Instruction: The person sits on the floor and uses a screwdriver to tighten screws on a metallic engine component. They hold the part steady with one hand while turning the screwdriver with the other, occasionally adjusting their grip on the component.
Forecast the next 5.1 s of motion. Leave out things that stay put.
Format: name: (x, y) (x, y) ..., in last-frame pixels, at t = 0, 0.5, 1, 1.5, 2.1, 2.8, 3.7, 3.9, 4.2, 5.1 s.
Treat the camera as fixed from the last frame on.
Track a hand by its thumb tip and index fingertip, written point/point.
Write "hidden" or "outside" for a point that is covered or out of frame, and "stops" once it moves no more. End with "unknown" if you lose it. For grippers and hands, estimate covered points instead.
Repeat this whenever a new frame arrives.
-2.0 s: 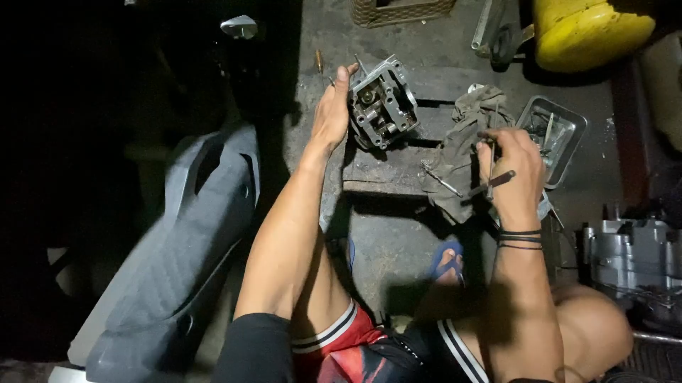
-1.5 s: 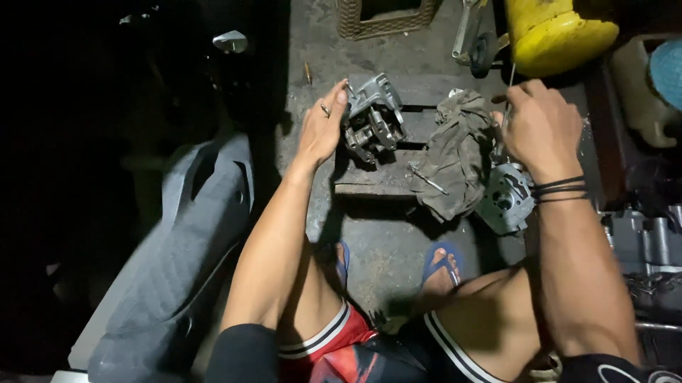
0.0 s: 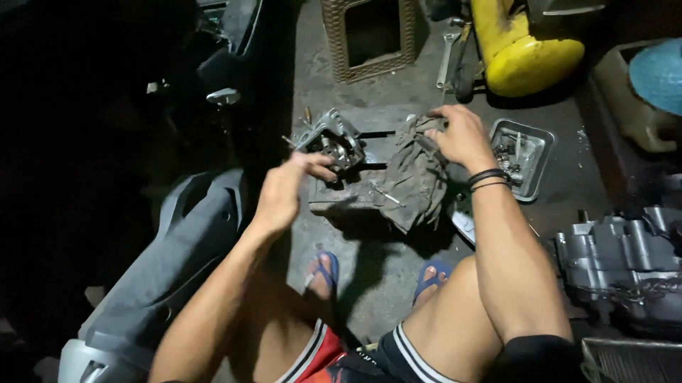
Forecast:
T-handle wrench: (442, 102) (422, 117) (395, 103) stops
gray cloth rag: (415, 176) (415, 176) (415, 176) (415, 176) (415, 176) (416, 144) (415, 156) (418, 151) (420, 161) (452, 187)
small silver screwdriver: (389, 197) (389, 197) (389, 197) (389, 180) (395, 155) (425, 141) (458, 124) (451, 135) (475, 112) (512, 98)
left hand: (294, 157)/(333, 160) (408, 253)/(406, 219) (404, 238)/(401, 207) (401, 233)/(396, 218) (377, 214)/(372, 207) (430, 205)/(429, 173) (461, 196)/(432, 194) (456, 185)/(436, 182) (449, 196)/(473, 176) (435, 185)/(449, 174)
right hand: (428, 134)/(432, 114) (421, 122)/(429, 109) (432, 106)/(438, 85) (401, 182)/(410, 173) (412, 162)/(416, 154) (438, 144)/(425, 145) (464, 132)/(460, 130) (458, 137)/(454, 137) (478, 113)/(473, 119) (515, 104)/(513, 104)

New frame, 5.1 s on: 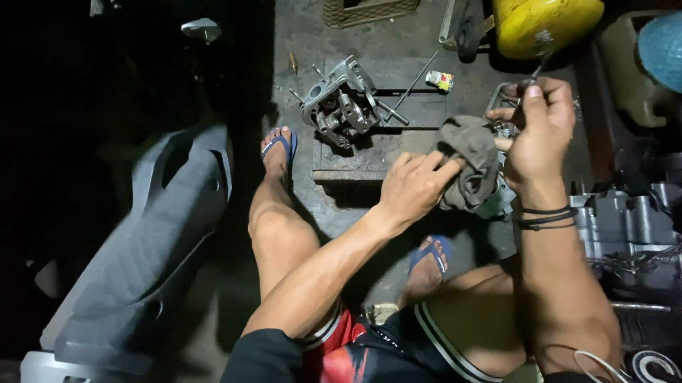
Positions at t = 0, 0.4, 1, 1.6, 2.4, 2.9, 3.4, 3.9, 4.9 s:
metal engine cylinder head: (340, 103) (340, 103) (340, 103) (347, 103) (345, 103) (354, 101) (345, 100) (352, 100) (354, 101)
gray cloth rag: (469, 162) (431, 154) (403, 165) stops
small silver screwdriver: (534, 77) (455, 101) (428, 119) (376, 134) (376, 130) (386, 121) (380, 112) (384, 104) (391, 103)
left hand: (447, 168)/(461, 158) (418, 162)/(422, 147) (313, 81)/(297, 64) (321, 70)/(317, 72) (319, 71)/(316, 71) (335, 67)/(331, 66) (314, 61)/(308, 71) (318, 56)/(315, 67) (317, 60)/(316, 73)
right hand: (533, 89)/(531, 89) (459, 107)/(463, 97) (432, 127)/(433, 119) (380, 140)/(390, 150) (385, 131)/(390, 148) (392, 129)/(399, 136) (387, 116)/(399, 122) (397, 101)/(400, 108) (397, 92)/(410, 102)

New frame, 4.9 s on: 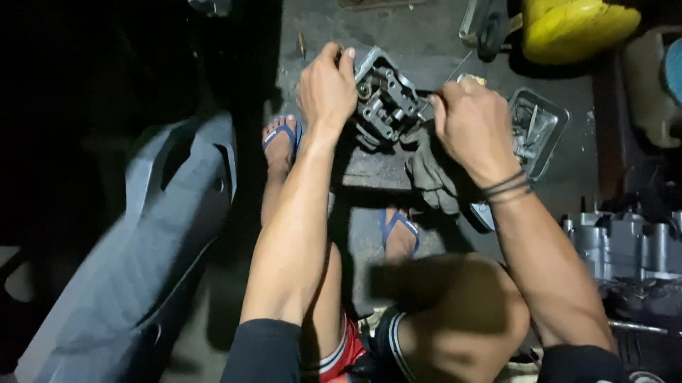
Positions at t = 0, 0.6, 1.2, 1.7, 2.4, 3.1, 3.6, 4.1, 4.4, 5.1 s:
small silver screwdriver: (425, 106) (423, 114) (423, 115) (421, 120) (418, 117) (421, 117) (419, 112) (418, 111) (416, 111) (422, 112)
right hand: (435, 96)/(447, 107) (427, 105)/(435, 109) (431, 96)/(442, 106) (428, 110)/(435, 116) (427, 108)/(431, 114) (431, 110)/(436, 111) (427, 112)/(432, 115) (426, 109)/(431, 114) (421, 110)/(428, 114) (432, 108)/(438, 112)

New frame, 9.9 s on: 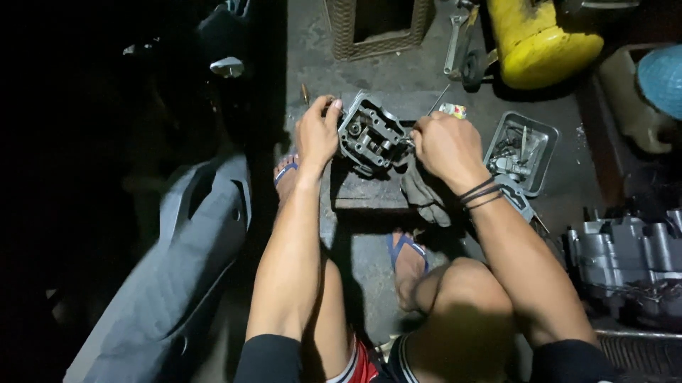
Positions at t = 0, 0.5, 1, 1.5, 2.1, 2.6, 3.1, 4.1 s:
small silver screwdriver: (409, 141) (407, 139) (408, 141) (405, 139) (405, 134) (403, 137) (401, 129) (409, 135)
right hand: (417, 137)/(427, 139) (410, 140)/(418, 144) (414, 137)/(422, 141) (410, 141)/(417, 140) (412, 138)/(420, 138) (408, 137)/(416, 138) (401, 134)/(405, 125) (410, 119)/(413, 117)

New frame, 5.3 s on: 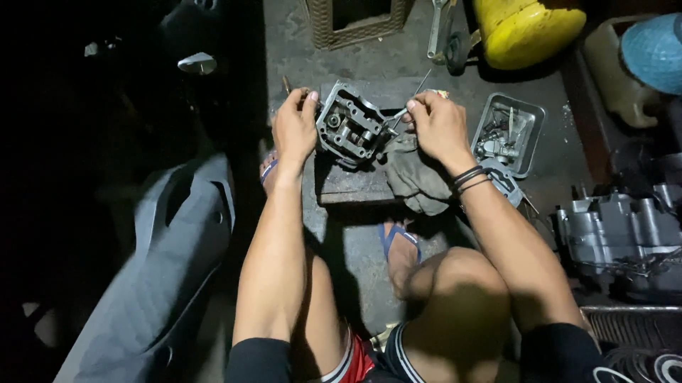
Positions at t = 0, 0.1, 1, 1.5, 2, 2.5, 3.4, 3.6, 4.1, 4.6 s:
small silver screwdriver: (399, 115) (392, 121) (386, 126) (388, 128) (387, 129) (387, 128) (394, 119) (394, 119) (388, 124) (390, 124)
right hand: (410, 104)/(407, 104) (398, 117)/(396, 117) (389, 121)/(391, 118) (392, 123)/(393, 120) (387, 125)/(390, 125) (393, 125)/(394, 125) (403, 111)/(401, 111) (406, 108)/(402, 111) (395, 116)/(395, 120) (393, 116)/(395, 117)

